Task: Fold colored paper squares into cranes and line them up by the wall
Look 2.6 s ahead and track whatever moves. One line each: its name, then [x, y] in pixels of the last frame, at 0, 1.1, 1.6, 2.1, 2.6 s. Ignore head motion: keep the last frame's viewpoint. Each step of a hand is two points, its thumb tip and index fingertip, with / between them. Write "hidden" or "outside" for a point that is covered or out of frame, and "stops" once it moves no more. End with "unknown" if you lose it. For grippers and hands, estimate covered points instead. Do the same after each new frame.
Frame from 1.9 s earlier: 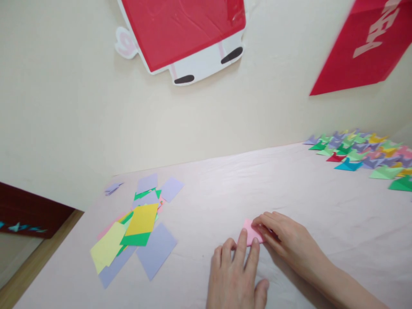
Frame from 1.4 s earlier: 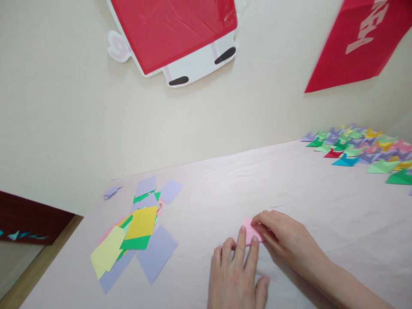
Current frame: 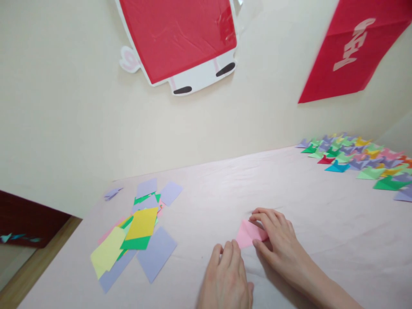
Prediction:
pink origami paper: [249, 234] [249, 241] [255, 243] [247, 232] [248, 229]
left hand: [252, 276]/[243, 249] [235, 278]/[224, 243] [267, 296]/[247, 241] [260, 286]/[238, 241] [286, 304]/[254, 243]
right hand: [261, 238]/[251, 225] [261, 240]/[251, 233] [264, 237]/[258, 248] [254, 223]/[264, 233] [253, 218]/[255, 226]

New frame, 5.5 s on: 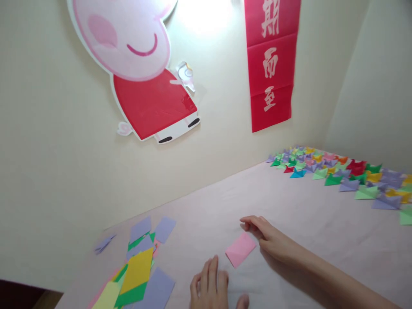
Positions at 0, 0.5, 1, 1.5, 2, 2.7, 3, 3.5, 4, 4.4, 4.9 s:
pink origami paper: [241, 249] [243, 248] [244, 248] [236, 246] [239, 255] [232, 253] [234, 254] [234, 252] [234, 253] [235, 249] [237, 253]
right hand: [265, 245]/[241, 225] [266, 251]/[239, 233] [260, 262]/[237, 249] [253, 280]/[237, 271] [249, 248]/[247, 259] [238, 240]/[240, 246] [238, 240]/[241, 248] [238, 239]/[240, 247] [237, 239]/[237, 249] [238, 248]/[237, 249] [251, 248]/[231, 235]

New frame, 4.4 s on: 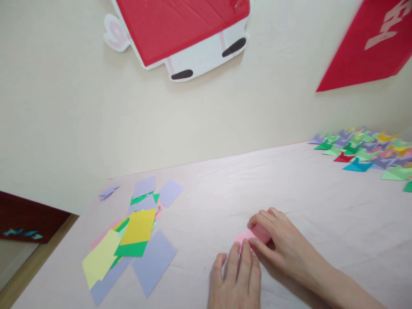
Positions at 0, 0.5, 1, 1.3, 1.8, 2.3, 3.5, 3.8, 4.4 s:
pink origami paper: [252, 236] [252, 240] [252, 242] [258, 246] [256, 250] [233, 224] [237, 237] stops
left hand: [247, 271]/[256, 254] [273, 303]/[245, 259] [248, 266]/[236, 232] [250, 256]/[253, 245] [254, 262]/[247, 224] [225, 221]/[213, 206] [238, 232]/[236, 228] [233, 228]/[228, 225] [233, 228]/[227, 224]
right hand: [256, 235]/[254, 237] [273, 240]/[250, 220] [279, 247]/[257, 224] [271, 246]/[255, 230] [260, 246]/[250, 228] [250, 224]/[242, 221] [247, 229]/[242, 234] [241, 235]/[239, 233] [242, 232]/[240, 235]

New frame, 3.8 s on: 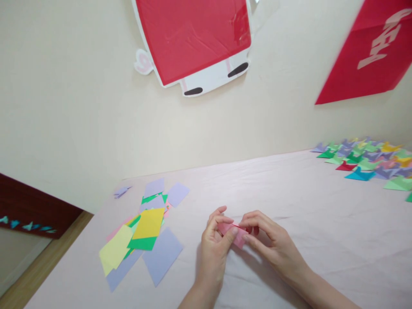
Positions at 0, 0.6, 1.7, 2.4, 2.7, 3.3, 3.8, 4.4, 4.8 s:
pink origami paper: [236, 233] [237, 235] [236, 232] [237, 235] [240, 225] [246, 230] [244, 224] [246, 235] [239, 239]
left hand: [235, 227]/[231, 224] [235, 227]/[230, 223] [235, 225]/[237, 228] [237, 227]/[237, 232] [234, 226]/[230, 223] [238, 232]/[240, 239] [238, 233]/[241, 237] stops
right hand: [243, 233]/[240, 231] [243, 230]/[241, 233] [247, 231]/[245, 233] [247, 231]/[246, 236] [251, 226]/[254, 236] [252, 230]/[244, 231] [251, 232]/[243, 231] [249, 229]/[248, 233] [245, 232]/[242, 227]

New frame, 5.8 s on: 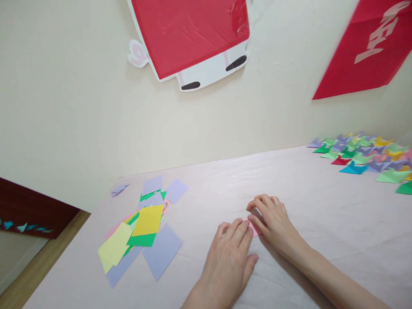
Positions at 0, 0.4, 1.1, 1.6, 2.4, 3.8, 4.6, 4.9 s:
left hand: [258, 255]/[258, 230] [256, 260]/[255, 240] [249, 257]/[255, 246] [252, 257]/[258, 240] [256, 259]/[258, 238] [265, 273]/[258, 239] [267, 271]/[259, 237] [267, 270]/[259, 235]
right hand: [252, 213]/[248, 212] [262, 222]/[253, 223] [256, 222]/[257, 229] [254, 221]/[258, 228] [254, 221]/[256, 228] [253, 221]/[257, 227] stops

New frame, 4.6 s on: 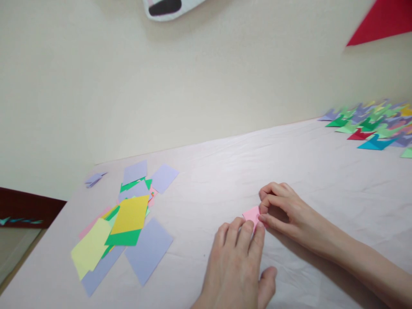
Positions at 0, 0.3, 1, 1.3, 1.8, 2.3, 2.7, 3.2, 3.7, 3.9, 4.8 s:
pink origami paper: [254, 217] [253, 217] [254, 218] [256, 218] [257, 220] [260, 209] [255, 210] [257, 228] [255, 227] [255, 228] [252, 226]
left hand: [275, 268]/[265, 229] [275, 268]/[264, 227] [276, 264]/[263, 231] [276, 261]/[261, 233] [263, 268]/[261, 240] [244, 228]/[264, 216] [239, 217]/[258, 199] [253, 235]/[256, 209] [254, 239]/[262, 231] [256, 242]/[258, 243] [242, 227]/[248, 230]
right hand: [261, 213]/[265, 220] [262, 212]/[265, 220] [263, 212]/[262, 216] [265, 219]/[261, 214] [275, 208]/[266, 206] [281, 214]/[277, 213] [269, 207]/[256, 210] [264, 222]/[250, 220] [268, 228]/[261, 235] [268, 226]/[262, 237] [260, 221]/[262, 229]

